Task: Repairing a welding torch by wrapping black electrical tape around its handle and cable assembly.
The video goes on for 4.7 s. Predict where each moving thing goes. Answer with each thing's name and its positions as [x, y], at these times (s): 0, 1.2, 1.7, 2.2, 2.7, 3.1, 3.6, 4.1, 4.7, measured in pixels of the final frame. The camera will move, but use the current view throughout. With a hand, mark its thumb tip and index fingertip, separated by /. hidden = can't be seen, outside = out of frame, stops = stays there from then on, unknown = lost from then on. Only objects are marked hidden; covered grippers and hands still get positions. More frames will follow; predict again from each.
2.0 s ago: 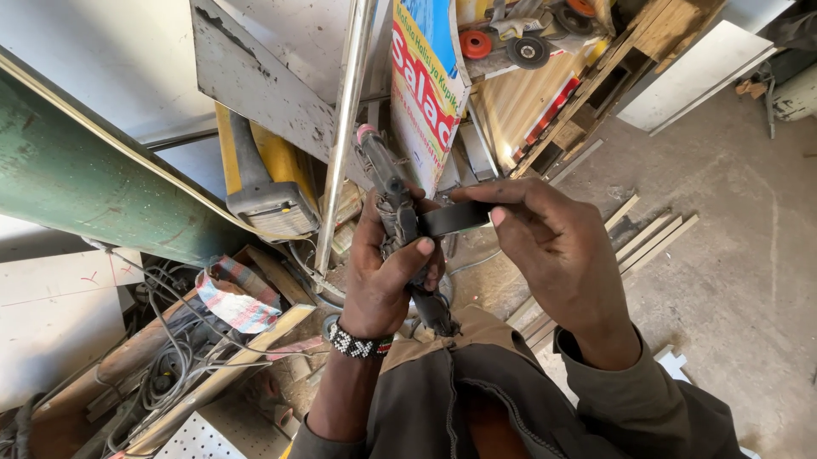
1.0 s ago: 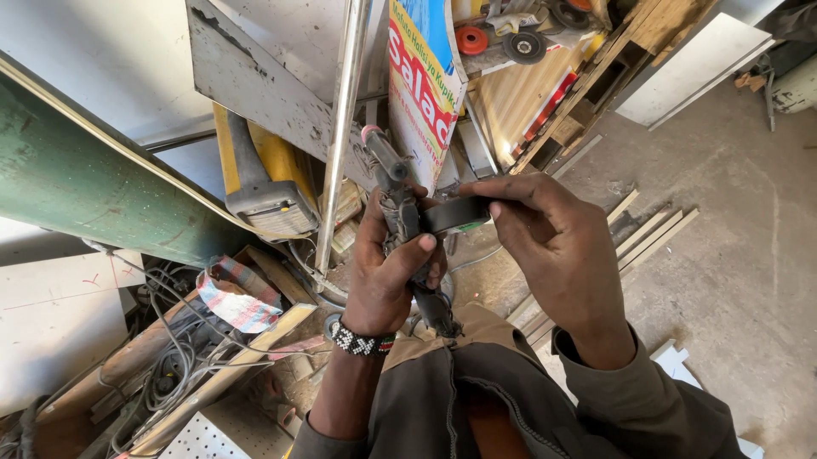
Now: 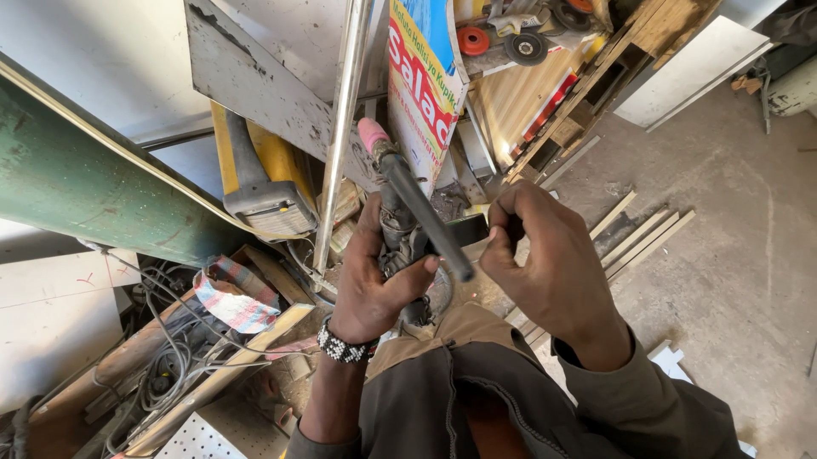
black welding torch with pink nozzle: [400, 229] [389, 239] [397, 244] [381, 245] [396, 227] [368, 224] [373, 196] [389, 183] [367, 187]
roll of black electrical tape: [465, 232] [439, 235] [460, 242] [430, 235] [479, 207] [452, 291] [437, 290] [429, 215] [457, 206]
left hand: [435, 260]/[421, 208] [421, 263]/[407, 219] [432, 288]/[430, 230] [397, 273]/[395, 214] [411, 247]/[420, 197] [355, 197]/[351, 161] [349, 186]/[397, 194] [412, 215]/[391, 189] [373, 218]/[389, 200]
right hand: [497, 238]/[501, 231] [494, 235]/[479, 215] [500, 219]/[494, 221] [511, 207]/[496, 209] [483, 190]/[478, 190] [400, 298]/[419, 283] [403, 279]/[432, 275] [392, 202]/[430, 192] [404, 191]/[448, 187]

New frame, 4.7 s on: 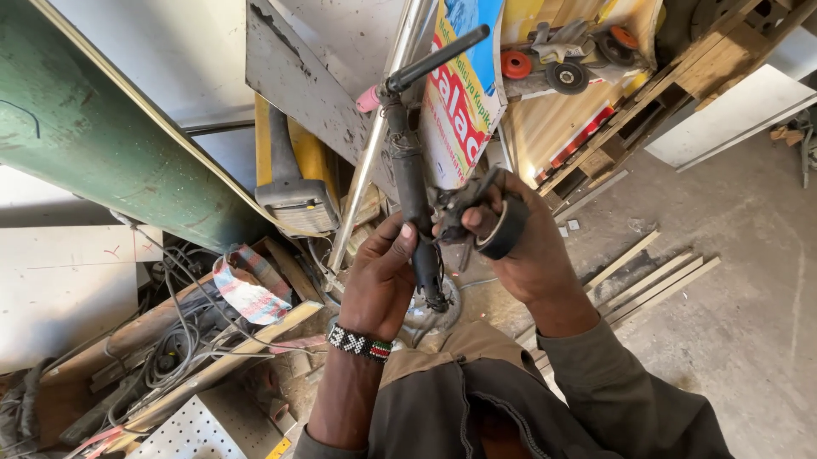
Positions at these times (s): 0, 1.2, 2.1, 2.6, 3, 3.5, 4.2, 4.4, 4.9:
black welding torch with pink nozzle: [414, 198] [419, 224] [345, 222] [395, 209] [393, 203] [422, 188] [409, 198] stops
roll of black electrical tape: [503, 227] [465, 239] [433, 307] [450, 248] [452, 245] [456, 223] [451, 249] [461, 235] [451, 256]
left hand: [413, 228]/[429, 212] [401, 234]/[411, 230] [329, 199]/[355, 216] [380, 218]/[401, 199] [409, 222]/[415, 227] [421, 228]/[409, 191] [413, 224]/[412, 198] [426, 220]/[415, 196] [437, 223]/[426, 200]
right hand: [453, 206]/[495, 207] [414, 240]/[453, 231] [395, 313]/[426, 294] [412, 225]/[446, 234] [424, 231]/[447, 239] [435, 205]/[437, 149] [447, 206]/[419, 175] [459, 199]/[435, 171] [429, 220]/[432, 153]

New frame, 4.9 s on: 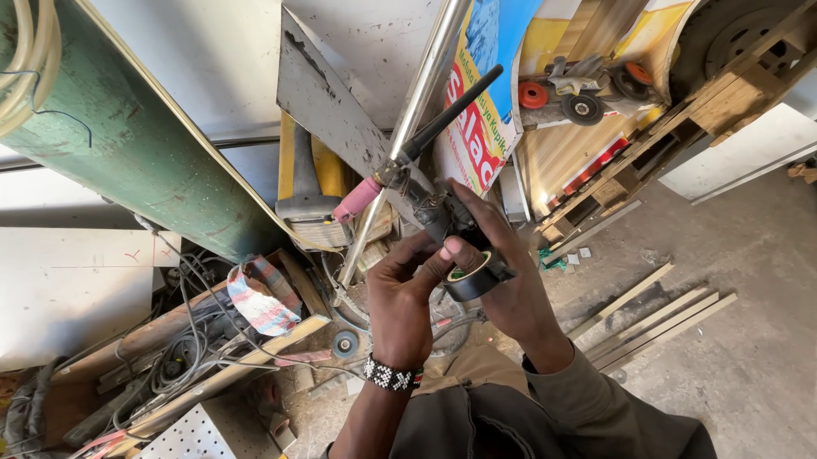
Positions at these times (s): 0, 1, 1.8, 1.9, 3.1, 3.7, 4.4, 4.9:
black welding torch with pink nozzle: [437, 219] [422, 221] [389, 231] [388, 232] [393, 229] [383, 221] [352, 204] [407, 243]
roll of black electrical tape: [471, 277] [467, 289] [451, 319] [455, 319] [450, 296] [438, 287] [426, 283] [492, 194]
left hand: [458, 244]/[447, 222] [414, 239]/[424, 218] [379, 216]/[397, 221] [384, 212]/[393, 218] [427, 222]/[422, 221] [409, 209]/[407, 208] [351, 173]/[351, 171] [420, 217]/[416, 212]
right hand: [452, 242]/[456, 179] [443, 254]/[444, 200] [422, 291]/[419, 283] [435, 283]/[433, 286] [420, 285]/[425, 279] [411, 276]/[409, 266] [411, 273]/[392, 278] [480, 172]/[469, 179]

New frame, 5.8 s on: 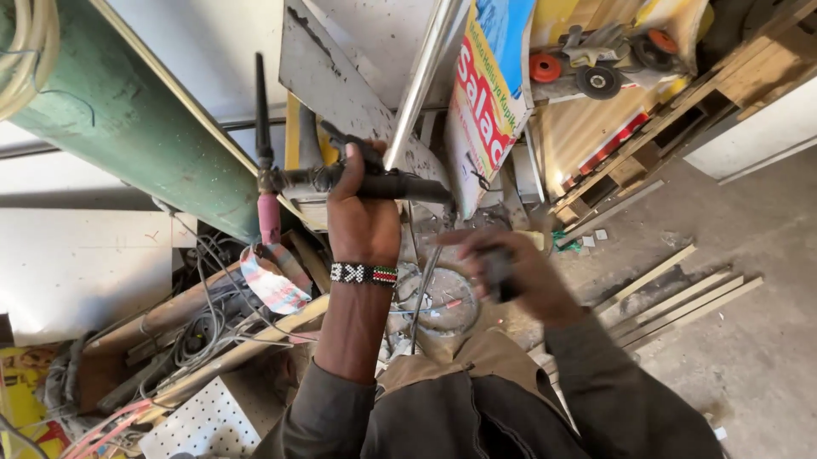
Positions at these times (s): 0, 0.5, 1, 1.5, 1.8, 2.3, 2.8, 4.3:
black welding torch with pink nozzle: [357, 182] [373, 203] [377, 206] [376, 200] [383, 206] [390, 202] [325, 220] [328, 162]
roll of black electrical tape: [498, 273] [427, 238] [443, 258] [431, 244] [429, 252] [445, 272] [452, 247] [426, 259]
left hand: [353, 149]/[360, 144] [370, 176]/[376, 167] [377, 175]/[373, 168] [380, 171]/[374, 173] [377, 172]/[374, 178] [401, 173]/[393, 177] [332, 186]/[322, 189] [328, 145]/[333, 139]
right hand: [468, 263]/[453, 247] [402, 221]/[399, 213] [414, 243]/[409, 239] [412, 218]/[404, 227] [409, 225]/[405, 240] [424, 242]/[423, 261] [425, 222]/[418, 205] [403, 238]/[394, 242]

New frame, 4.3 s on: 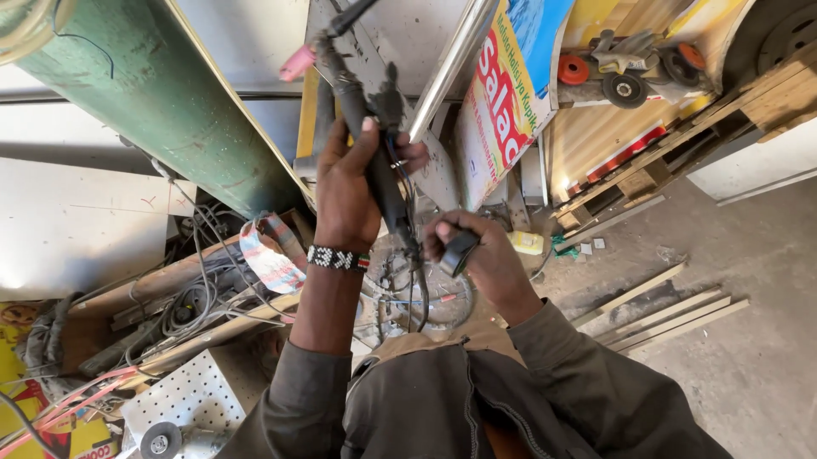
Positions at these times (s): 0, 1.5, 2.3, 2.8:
black welding torch with pink nozzle: [368, 140] [453, 64] [403, 54] [284, 89]
roll of black electrical tape: [457, 251] [518, 218] [569, 248] [496, 291]
left hand: [371, 123]/[374, 117] [487, 23]/[438, 25] [352, 23]/outside [212, 56]/outside
right hand: [437, 228]/[424, 231] [507, 196]/[514, 180] [549, 222]/[543, 227] [474, 264]/[475, 261]

